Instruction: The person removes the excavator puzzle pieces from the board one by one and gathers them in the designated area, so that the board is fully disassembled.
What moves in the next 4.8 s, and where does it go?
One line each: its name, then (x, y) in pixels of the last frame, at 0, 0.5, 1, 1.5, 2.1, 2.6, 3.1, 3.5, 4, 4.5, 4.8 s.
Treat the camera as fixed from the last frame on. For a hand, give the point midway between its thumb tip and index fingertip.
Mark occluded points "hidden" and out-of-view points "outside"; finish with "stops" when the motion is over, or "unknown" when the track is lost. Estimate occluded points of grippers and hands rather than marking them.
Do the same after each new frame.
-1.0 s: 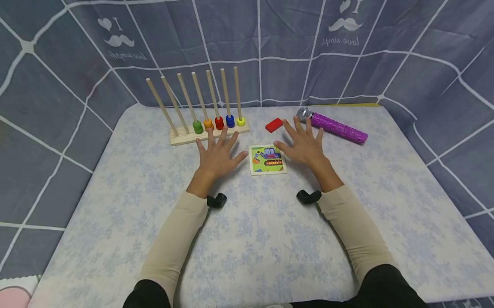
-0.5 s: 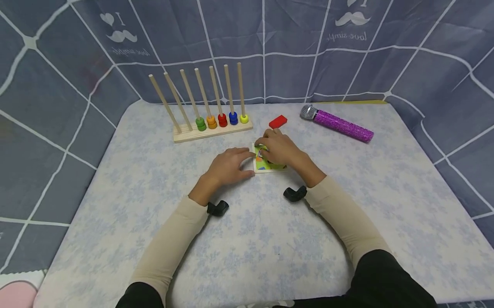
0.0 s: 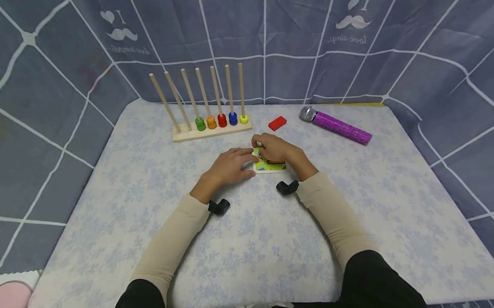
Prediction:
green corner puzzle piece: hidden hidden (260, 149) (261, 147) (280, 140) (305, 148) stops
right hand: (254, 149) (251, 147) (254, 142) (255, 150) (275, 141) (301, 149) (302, 150) (304, 149) (286, 145) (261, 151) (261, 152)

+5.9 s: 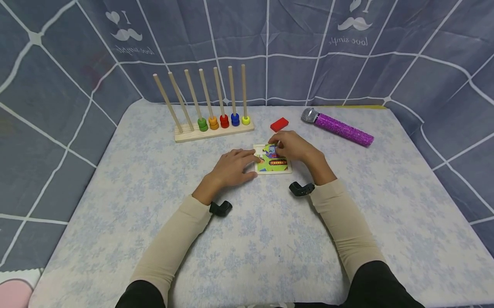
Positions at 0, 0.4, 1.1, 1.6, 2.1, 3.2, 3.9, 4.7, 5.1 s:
green and purple edge puzzle piece: (271, 149) (272, 149) (307, 144) (323, 150) stops
right hand: (270, 147) (272, 146) (309, 141) (327, 146) (324, 146) (319, 141) (272, 154) (275, 147) (277, 151)

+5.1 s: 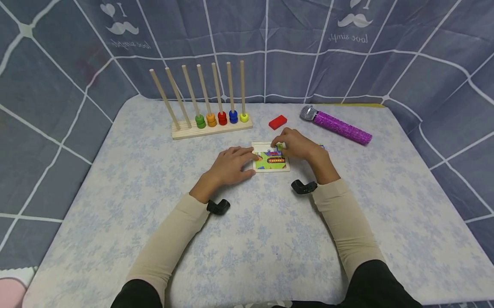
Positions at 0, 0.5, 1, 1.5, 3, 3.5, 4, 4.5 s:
green and purple corner puzzle piece: (280, 146) (280, 147) (281, 145) (281, 144) (336, 148) stops
right hand: (275, 149) (273, 152) (275, 151) (274, 148) (336, 147) (335, 146) stops

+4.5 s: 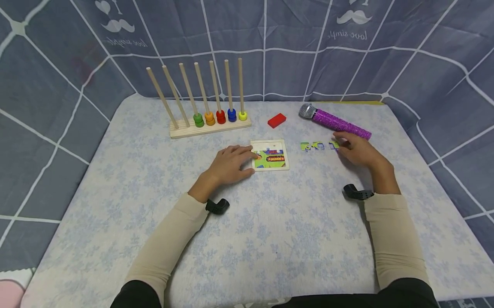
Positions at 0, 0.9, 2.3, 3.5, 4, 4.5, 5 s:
green and orange puzzle piece: (261, 155) (261, 155) (261, 155) (262, 149) (303, 153) (310, 160) (310, 158)
right hand: (334, 141) (259, 153) (260, 154) (265, 145) (306, 153) (313, 159) (313, 159)

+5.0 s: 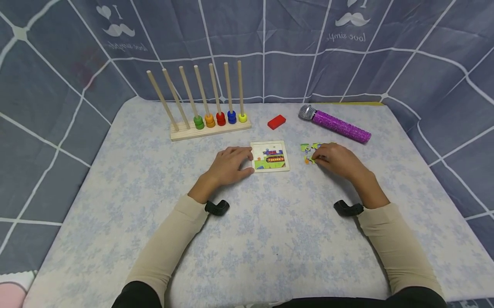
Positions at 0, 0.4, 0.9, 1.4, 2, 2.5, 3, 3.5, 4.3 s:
purple and red tabbed puzzle piece: (269, 156) (269, 156) (269, 156) (269, 156) (270, 154) (269, 153) (293, 144) (323, 158) (323, 158)
right hand: (313, 161) (311, 158) (295, 144) (265, 155) (266, 154) (268, 152) (294, 143) (324, 157) (323, 157)

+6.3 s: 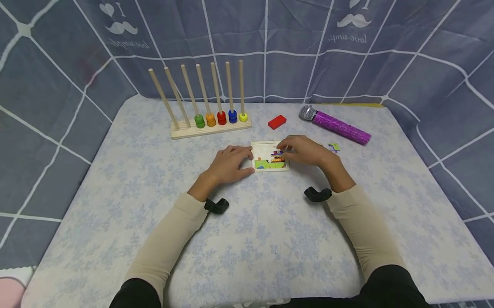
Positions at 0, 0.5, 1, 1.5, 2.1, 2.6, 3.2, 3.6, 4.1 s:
purple and red edge puzzle piece: (278, 155) (277, 155) (278, 154) (285, 145) (337, 155) (337, 158) (337, 158) (337, 158) hidden
right hand: (279, 154) (274, 156) (274, 158) (281, 146) (336, 155) (337, 161) (336, 161) (337, 161) (321, 155)

